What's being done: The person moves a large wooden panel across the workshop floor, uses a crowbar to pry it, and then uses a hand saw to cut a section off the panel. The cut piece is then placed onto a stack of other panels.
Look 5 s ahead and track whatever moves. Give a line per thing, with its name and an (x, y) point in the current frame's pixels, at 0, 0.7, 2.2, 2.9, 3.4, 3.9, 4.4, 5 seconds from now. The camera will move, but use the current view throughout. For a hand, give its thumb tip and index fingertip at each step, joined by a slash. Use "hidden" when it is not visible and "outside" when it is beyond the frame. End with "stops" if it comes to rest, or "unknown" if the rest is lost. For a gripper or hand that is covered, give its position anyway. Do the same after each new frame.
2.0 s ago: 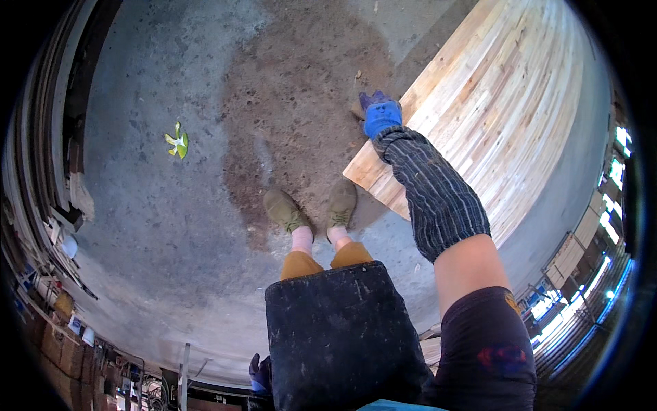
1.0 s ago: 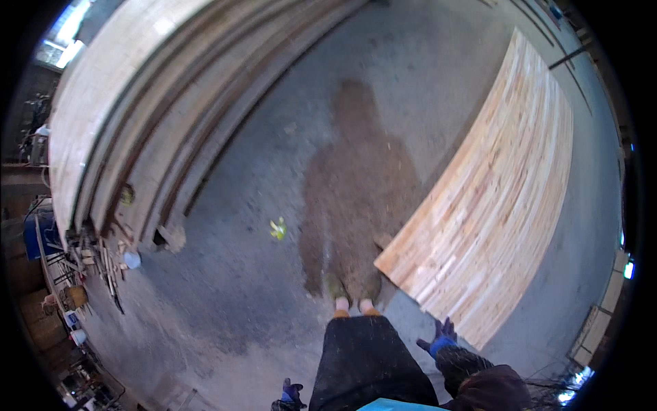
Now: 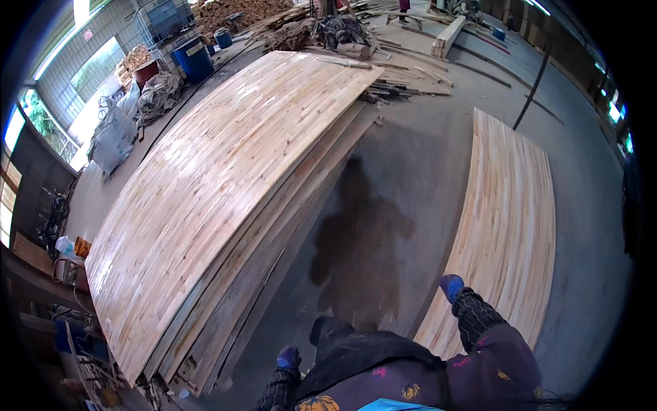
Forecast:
hand saw with wooden handle: (347, 63) (347, 63) (344, 68) (339, 70) (311, 98) (346, 249) (381, 397) outside
left hand: (302, 356)/(299, 351) (270, 159)/(258, 155) (347, 136)/(338, 142) (427, 211)/(435, 201) (465, 202)/(468, 212) (481, 218)/(482, 221) (462, 265)/(449, 270) (421, 342)/(436, 335)
right hand: (439, 282)/(440, 283) (391, 156)/(394, 158) (359, 81)/(363, 79) (353, 80)/(353, 78) (324, 97)/(311, 103) (381, 212)/(371, 235) (396, 388)/(387, 390) (424, 410)/(418, 407)

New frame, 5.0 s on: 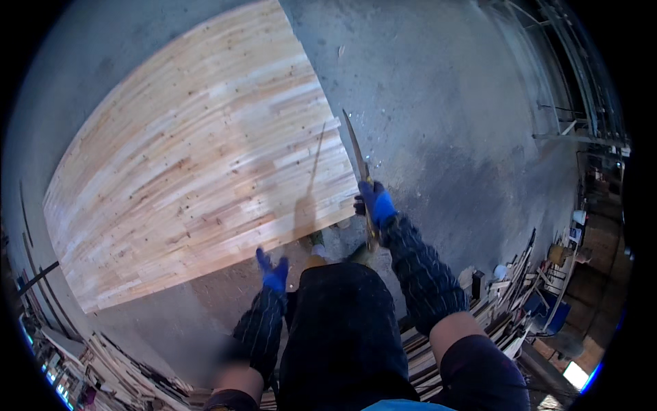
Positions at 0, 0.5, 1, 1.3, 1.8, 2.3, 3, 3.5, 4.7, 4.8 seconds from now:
hand saw with wooden handle: (361, 167) (354, 148) (342, 143) (347, 139) (351, 162) (347, 144) (348, 148) (344, 143) (352, 157) (346, 143)
left hand: (280, 262)/(256, 252) (300, 177)/(282, 155) (303, 170)/(287, 145) (301, 170)/(285, 144) (301, 170)/(285, 144) (303, 171)/(285, 146) (301, 172)/(284, 146) (305, 170)/(289, 144) (299, 172)/(281, 146) unknown
right hand: (359, 182)/(359, 185) (354, 158)/(355, 160) (348, 156)/(351, 156) (348, 155)/(351, 156) (352, 173)/(354, 175) (348, 158)/(350, 162) (351, 167)/(352, 170) (349, 158)/(351, 160) (358, 175)/(359, 179) (354, 164)/(355, 167)

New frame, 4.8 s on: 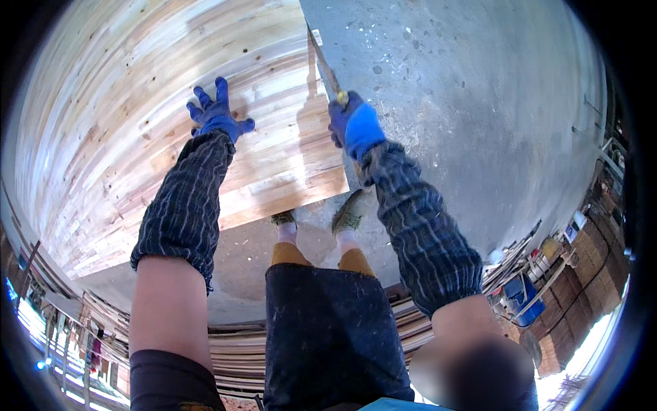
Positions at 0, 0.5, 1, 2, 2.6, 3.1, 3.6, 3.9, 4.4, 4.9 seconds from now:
hand saw with wooden handle: (333, 80) (345, 107) (352, 147) (378, 192) (411, 297) (360, 363) (400, 356) (400, 395) (361, 398) (359, 394)
right hand: (342, 125)/(344, 128) (345, 137)/(348, 139) (356, 175)/(360, 172) (379, 229)/(382, 229) (402, 324)/(406, 315) (357, 367)/(355, 368) (379, 371)/(383, 362) (376, 406)/(383, 398) (337, 400)/(342, 398) (333, 403)/(344, 400)

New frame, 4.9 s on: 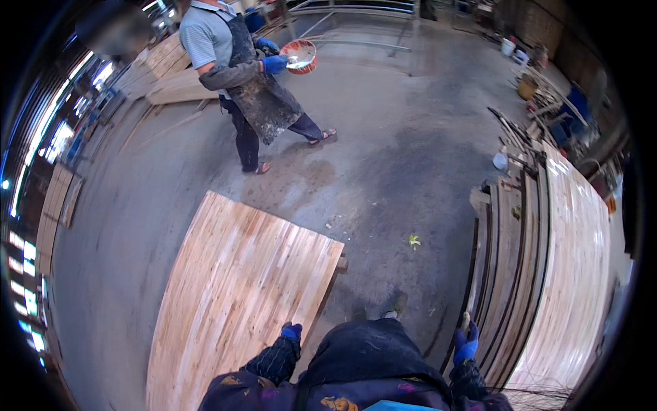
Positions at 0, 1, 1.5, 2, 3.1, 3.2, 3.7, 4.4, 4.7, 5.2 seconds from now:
hand saw with wooden handle: (468, 303) (496, 310) (509, 247) (503, 227) (502, 248) (505, 247) stops
left hand: (300, 325)/(292, 322) (431, 284)/(430, 285) (497, 280)/(495, 282) (497, 251)/(495, 251) (495, 263)/(492, 264) (502, 260)/(497, 263) (490, 248)/(490, 246) (456, 237)/(463, 234) (456, 238)/(459, 238) (482, 251)/(478, 254)
right hand: (458, 332)/(470, 322) (477, 342)/(486, 338) (499, 282)/(512, 273) (536, 265)/(550, 263) (542, 267)/(555, 263) (542, 265)/(555, 261) (542, 264)/(555, 262) (537, 265)/(548, 268) (478, 345)/(478, 354) (420, 398)/(413, 404)

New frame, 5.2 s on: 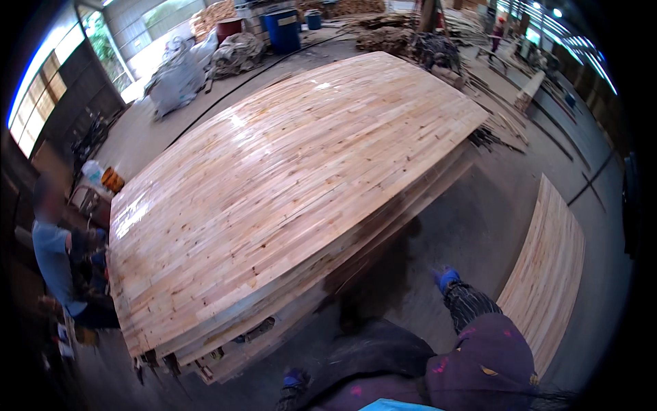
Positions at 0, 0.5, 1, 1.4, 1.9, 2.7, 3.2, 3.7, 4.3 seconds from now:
left hand: (293, 365)/(300, 366) (303, 360)/(299, 360) (391, 259)/(396, 263) (411, 254)/(406, 256) (461, 176)/(459, 176) (481, 119)/(480, 128) (473, 124)/(474, 126) (480, 126)/(479, 128) (481, 124)/(481, 127)
right hand: (434, 272)/(438, 266) (453, 316)/(459, 313) (512, 300)/(510, 301) (516, 234)/(517, 235) (527, 208)/(526, 208) (526, 132)/(524, 133) (517, 128)/(516, 130) (501, 107)/(498, 106) (495, 104)/(494, 106)

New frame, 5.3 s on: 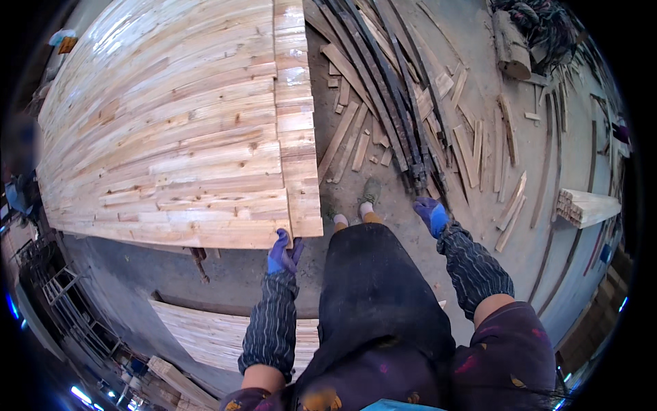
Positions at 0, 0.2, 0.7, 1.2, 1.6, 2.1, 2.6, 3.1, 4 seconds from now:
short pale wooden strip: (350, 143) (350, 143) (354, 135) (357, 144) (373, 149) (403, 130) (444, 120) (426, 68) (351, 1)
left hand: (280, 233)/(285, 229) (277, 247)/(281, 242) unknown
right hand: (416, 206)/(418, 199) (383, 195)/(388, 192) (333, 167)/(347, 167) (350, 172)/(360, 169) (386, 166)/(380, 170) (411, 165)/(390, 161) (445, 129)/(432, 127) (400, 122)/(387, 113) (433, 12)/outside

